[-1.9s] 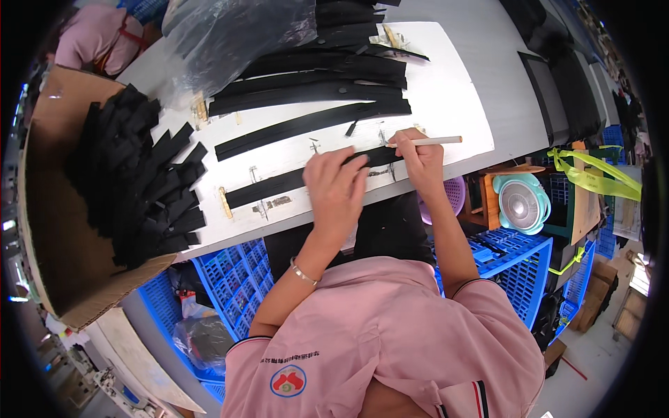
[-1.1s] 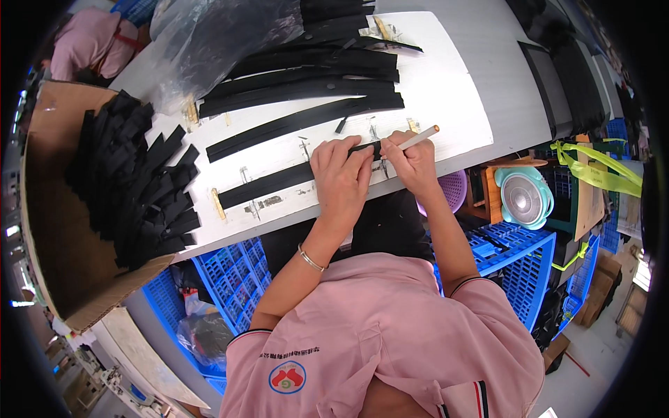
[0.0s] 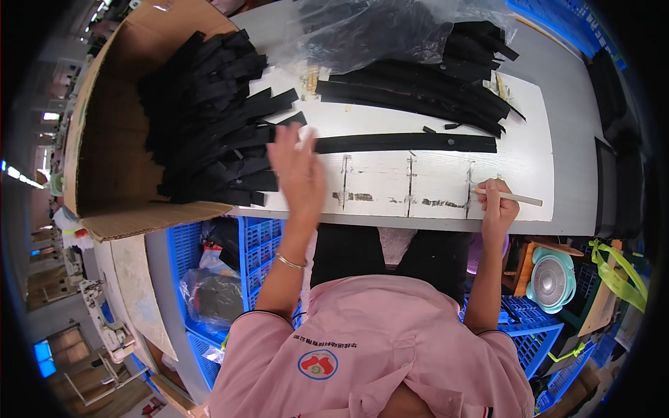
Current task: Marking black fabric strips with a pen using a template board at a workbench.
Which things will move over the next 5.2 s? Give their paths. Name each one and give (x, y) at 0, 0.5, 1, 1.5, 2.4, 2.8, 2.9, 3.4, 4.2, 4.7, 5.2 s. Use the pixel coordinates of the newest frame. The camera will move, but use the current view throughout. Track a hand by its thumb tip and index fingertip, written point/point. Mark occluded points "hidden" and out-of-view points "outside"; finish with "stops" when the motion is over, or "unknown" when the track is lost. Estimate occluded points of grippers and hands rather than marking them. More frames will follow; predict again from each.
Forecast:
white marking pen: (509, 196) (505, 195) (465, 194) (475, 196) (481, 235) (483, 235) (474, 231) (387, 178) (382, 183) (452, 183) (445, 181)
black fabric zipper strip: (406, 142) (406, 142) (405, 139) (415, 121) stops
black fabric zipper strip: hidden hidden hidden (263, 173) (404, 182) stops
left hand: (314, 158)/(313, 129) (267, 176)/(260, 158) (256, 172)/(255, 149) (339, 170)/(341, 163) (362, 210)/(355, 185) (349, 207)/(342, 182) (350, 207)/(342, 182) (355, 207)/(345, 181) (355, 207)/(346, 183) (353, 209)/(342, 184) (374, 206)/(368, 182)
right hand: (490, 182)/(480, 188) (484, 178)/(480, 170) (459, 171)/(459, 144) (471, 169)/(479, 151) (474, 212)/(490, 191) (479, 208)/(492, 188) (467, 204)/(470, 183) (360, 173)/(355, 170) (354, 182)/(354, 186) (424, 174)/(416, 179) (420, 172)/(418, 176)

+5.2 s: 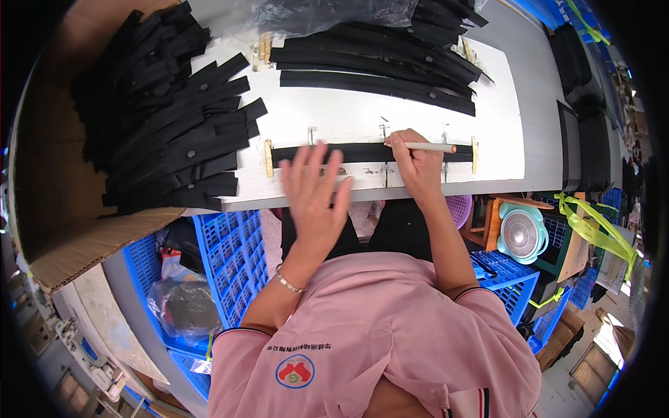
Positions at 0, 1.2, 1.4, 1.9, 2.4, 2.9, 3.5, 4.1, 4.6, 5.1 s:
white marking pen: (421, 146) (482, 148) (479, 152) (465, 151) (465, 157) (488, 165) (488, 158) (454, 173) (459, 197) (461, 198)
black fabric zipper strip: (374, 153) (370, 152) (371, 152) (369, 152) (369, 152) (374, 142) (374, 102) stops
black fabric zipper strip: hidden hidden hidden hidden hidden hidden hidden (304, 153) (376, 151) (381, 153)
left hand: (346, 180)/(338, 154) (366, 163)/(368, 154) (370, 163)/(372, 152) (430, 158)/(431, 150) (429, 159)/(431, 149) (415, 160)/(418, 138) (253, 156)/(258, 123) (399, 156)/(396, 128) (366, 175)/(351, 143) (324, 178)/(299, 147)
right hand: (393, 139)/(390, 143) (461, 138)/(448, 144) (459, 141)/(447, 146) (447, 141)/(438, 143) (445, 150)/(441, 155) (466, 151)/(455, 159) (468, 145)/(455, 150) (438, 145)/(441, 127) (456, 170)/(465, 151) (467, 171)/(471, 155)

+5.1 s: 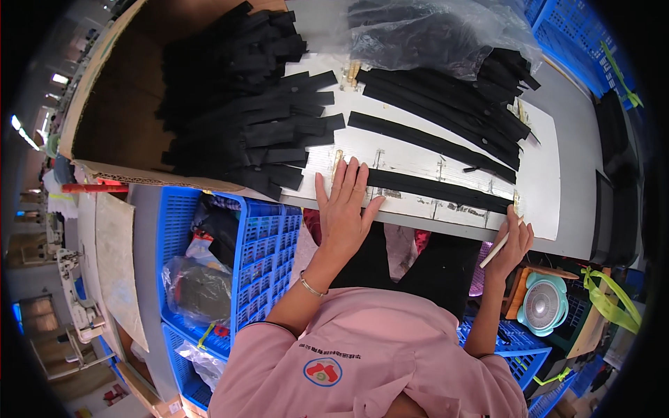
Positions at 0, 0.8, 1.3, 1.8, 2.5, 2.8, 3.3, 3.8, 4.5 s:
white marking pen: (495, 249) (417, 175) (414, 175) (438, 185) (471, 187) (469, 188) (464, 191) (520, 208) (508, 205)
left hand: (378, 200)/(364, 166) (382, 203)/(365, 166) (381, 200)/(365, 165) (378, 201)/(363, 166) (396, 201)/(389, 167) (422, 195)/(425, 185) (420, 195)/(423, 186) (417, 194)/(420, 187) (473, 205)/(477, 196)
right hand: (505, 223)/(511, 209) (387, 168)/(385, 169) (385, 173)/(383, 175) (411, 177)/(405, 182) (446, 176)/(442, 180) (445, 177)/(441, 182) (440, 187)/(438, 193) (503, 195)/(494, 198) (492, 193)/(486, 195)

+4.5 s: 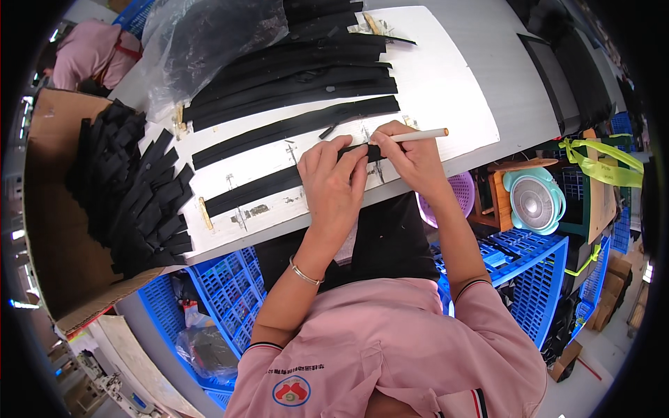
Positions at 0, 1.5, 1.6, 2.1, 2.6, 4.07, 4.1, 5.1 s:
white marking pen: (409, 137) (435, 131) (432, 131) (433, 144) (392, 194) (277, 173) (276, 174) (305, 169)
black fabric zipper strip: (300, 176) (291, 136) stops
black fabric zipper strip: hidden hidden hidden (214, 199) (280, 183) (298, 181) stops
left hand: (363, 162)/(362, 151) (198, 198)/(195, 173) (179, 202)/(175, 186) (295, 187)/(290, 174) (322, 203)/(302, 168) (269, 217)/(241, 195) unknown
right hand: (379, 136)/(375, 141) (402, 128)/(395, 138) (400, 128)/(393, 139) (394, 128)/(385, 122) (374, 190)/(377, 157) (248, 185)/(252, 183) (248, 185)/(252, 184) (275, 177)/(275, 187)

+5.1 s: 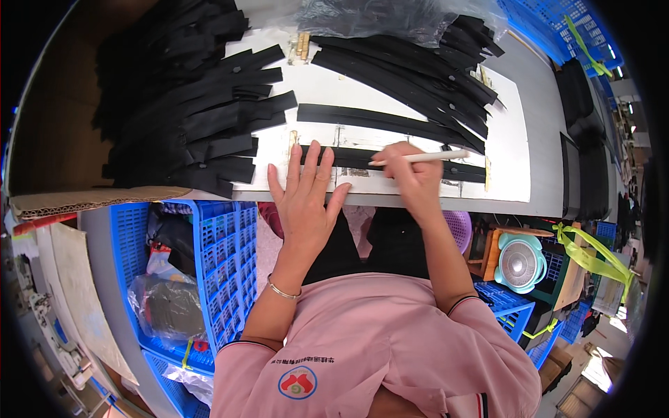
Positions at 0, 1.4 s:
white marking pen: (420, 158) (438, 162)
left hand: (345, 187)/(330, 153) (395, 195)/(396, 166)
right hand: (390, 151)/(378, 160) (413, 157)/(407, 166)

